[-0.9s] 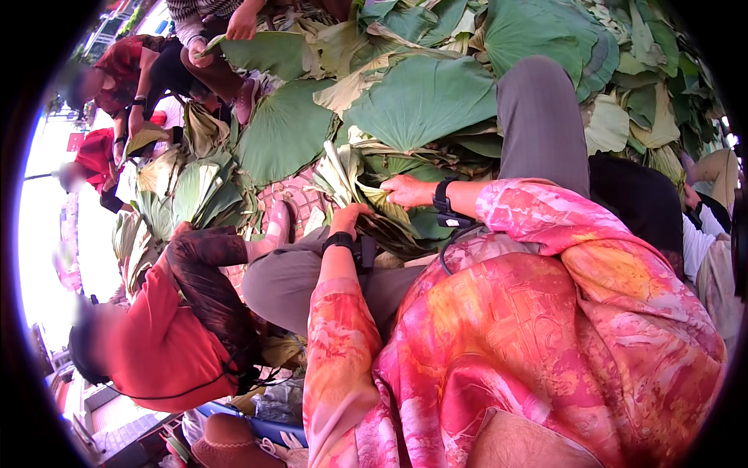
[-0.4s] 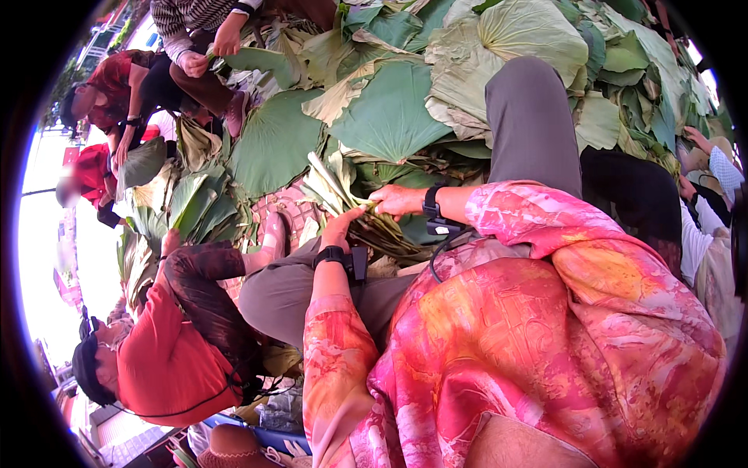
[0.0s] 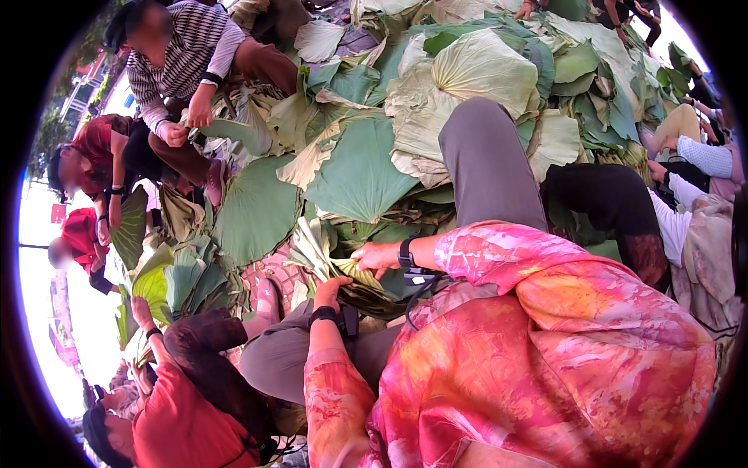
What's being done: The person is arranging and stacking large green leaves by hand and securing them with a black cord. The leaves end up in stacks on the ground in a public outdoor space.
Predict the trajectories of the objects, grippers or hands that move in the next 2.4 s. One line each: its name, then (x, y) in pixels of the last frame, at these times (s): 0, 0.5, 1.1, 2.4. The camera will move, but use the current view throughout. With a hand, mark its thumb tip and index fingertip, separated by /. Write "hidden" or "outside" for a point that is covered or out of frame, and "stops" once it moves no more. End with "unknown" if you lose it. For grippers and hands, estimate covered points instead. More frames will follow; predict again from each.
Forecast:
stack of folded green lotus leaves: (345, 271) (291, 270) (256, 213) (300, 206)
pale yellow-green lotus leaf: (356, 273) (304, 243) (308, 70) hidden
left hand: (346, 279)/(345, 277) (274, 291)/(271, 285) (200, 267)/(205, 259) (283, 215)/(292, 211)
right hand: (355, 270)/(347, 264) (311, 240)/(304, 233) (338, 45)/(326, 30) (311, 227)/(301, 196)

